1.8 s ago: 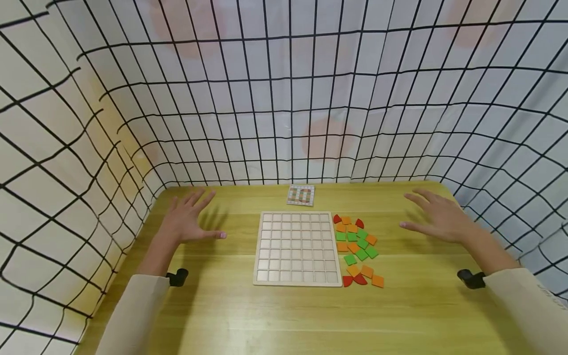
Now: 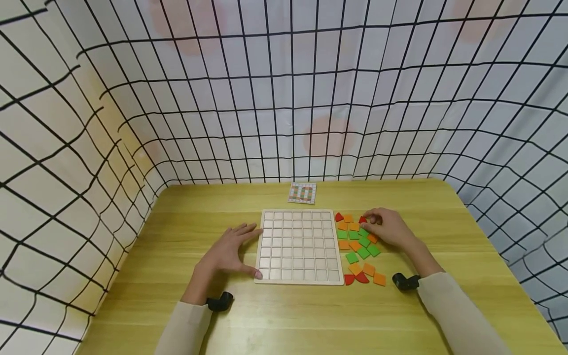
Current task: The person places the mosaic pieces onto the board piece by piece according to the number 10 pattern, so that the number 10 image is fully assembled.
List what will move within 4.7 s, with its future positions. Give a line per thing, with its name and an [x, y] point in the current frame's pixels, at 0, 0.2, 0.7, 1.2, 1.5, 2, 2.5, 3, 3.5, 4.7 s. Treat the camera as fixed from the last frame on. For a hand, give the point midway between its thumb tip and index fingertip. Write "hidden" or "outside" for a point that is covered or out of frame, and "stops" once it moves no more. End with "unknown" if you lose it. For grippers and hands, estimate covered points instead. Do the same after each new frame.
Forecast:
red quarter-circle tile: [362, 220] [362, 219] [366, 215] [365, 215] [357, 216] [336, 219] [320, 220] [316, 223] stops
right hand: [365, 221] [366, 220] [368, 217] [368, 217] [360, 218] [338, 222] [323, 223] [319, 224] [322, 224] [379, 234]

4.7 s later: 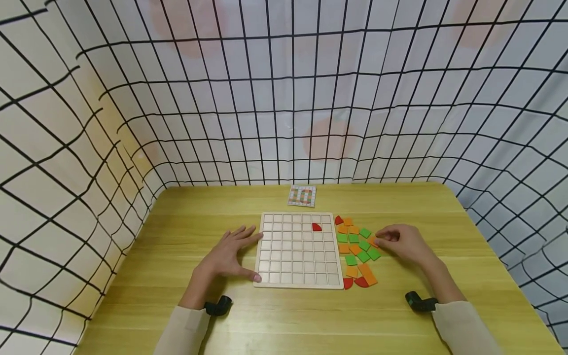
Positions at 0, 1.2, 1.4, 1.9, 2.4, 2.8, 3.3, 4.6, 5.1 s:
orange square tile: [374, 242] [377, 237] [373, 234] [352, 226] [328, 223] [313, 225] [307, 225] stops
right hand: [379, 237] [380, 237] [375, 235] [355, 227] [331, 225] [316, 226] [310, 226] [341, 223] [342, 220]

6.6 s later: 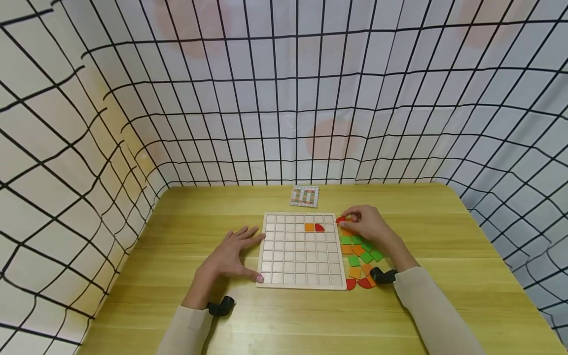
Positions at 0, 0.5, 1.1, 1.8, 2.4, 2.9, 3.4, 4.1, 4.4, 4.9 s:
red quarter-circle tile: [341, 220] [324, 219] [305, 223] [300, 226] stops
right hand: [344, 220] [328, 220] [308, 224] [303, 227] [306, 224] [331, 224] [352, 227] [375, 234] stops

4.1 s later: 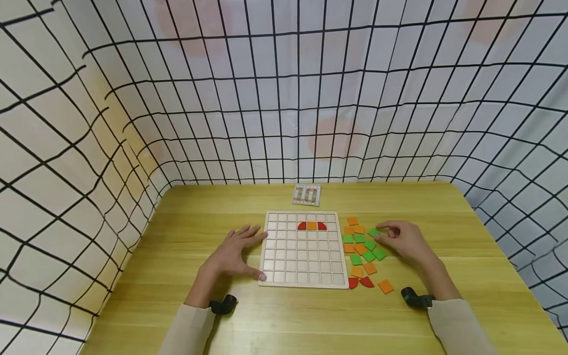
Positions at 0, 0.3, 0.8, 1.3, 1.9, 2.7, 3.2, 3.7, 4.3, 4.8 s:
green square tile: [374, 232] [376, 232] [375, 232] [359, 227] [328, 228] [322, 234] stops
right hand: [378, 233] [382, 233] [380, 234] [364, 228] [333, 229] [327, 234] [333, 231] [358, 234] [377, 245] [386, 244]

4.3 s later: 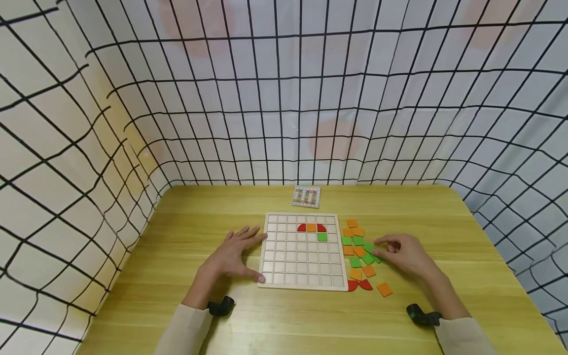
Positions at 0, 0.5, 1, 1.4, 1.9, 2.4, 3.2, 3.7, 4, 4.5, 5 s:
green square tile: [377, 256] [381, 252] [382, 252] [381, 251] [380, 250] [369, 238] [316, 234] [303, 234] stops
right hand: [376, 247] [385, 247] [386, 251] [384, 249] [383, 251] [371, 240] [319, 236] [305, 235] [304, 235] [304, 234] [314, 230]

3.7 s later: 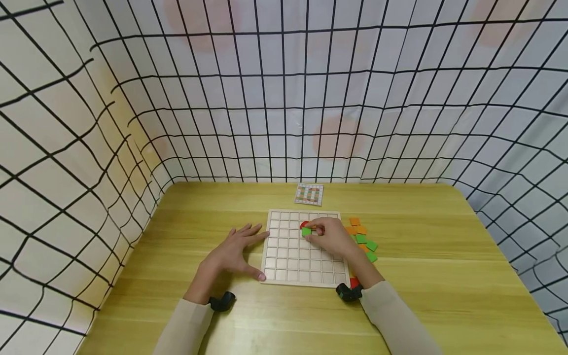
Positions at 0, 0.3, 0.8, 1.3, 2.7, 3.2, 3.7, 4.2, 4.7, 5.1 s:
orange square tile: [361, 230] [361, 230] [361, 230] [361, 230] [369, 228] [371, 228] [370, 228] [367, 228] [349, 234] [335, 240]
right hand: [308, 232] [307, 233] [307, 232] [317, 228] [373, 225] [375, 228] [374, 230] [370, 231] [351, 236] [339, 242]

